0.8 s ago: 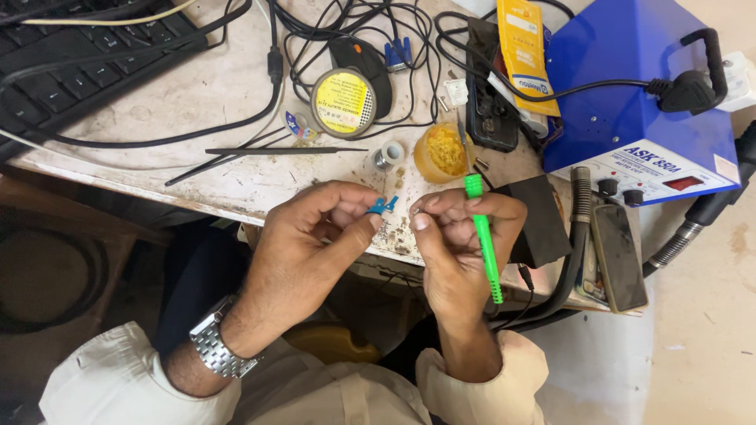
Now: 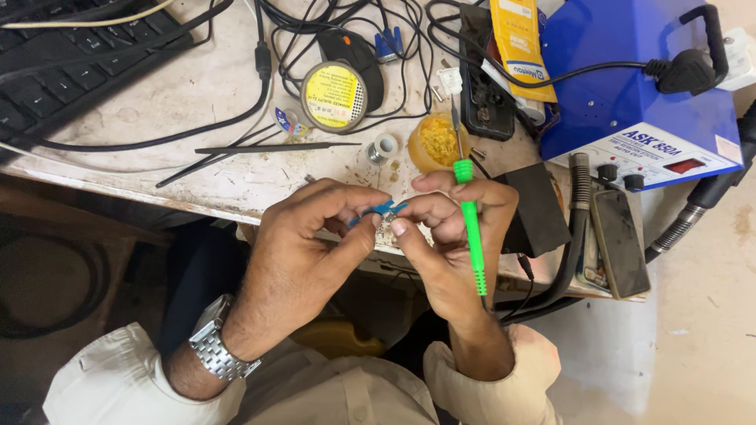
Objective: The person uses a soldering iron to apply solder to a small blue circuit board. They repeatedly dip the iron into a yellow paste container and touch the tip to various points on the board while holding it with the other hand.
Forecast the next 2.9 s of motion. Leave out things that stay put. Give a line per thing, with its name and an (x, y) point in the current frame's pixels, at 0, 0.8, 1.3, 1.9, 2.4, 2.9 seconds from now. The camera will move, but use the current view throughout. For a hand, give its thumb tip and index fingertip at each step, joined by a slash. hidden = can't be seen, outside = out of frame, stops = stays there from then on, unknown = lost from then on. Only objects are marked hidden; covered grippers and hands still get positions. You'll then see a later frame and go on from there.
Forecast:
green soldering iron: (469, 210) (457, 198) (450, 203) (434, 235) (426, 243) (435, 236)
small blue circuit board: (380, 209) (379, 220) (375, 223) (377, 210) (385, 206) (371, 217)
left hand: (373, 226)/(381, 198) (377, 232)/(385, 209) (376, 235)/(382, 216) (372, 224)/(377, 201) (373, 212)/(377, 202) (380, 231)/(388, 210)
right hand: (399, 225)/(460, 190) (394, 227)/(445, 183) (388, 232)/(438, 189) (387, 222)/(418, 216) (390, 225)/(411, 232) (395, 226)/(423, 225)

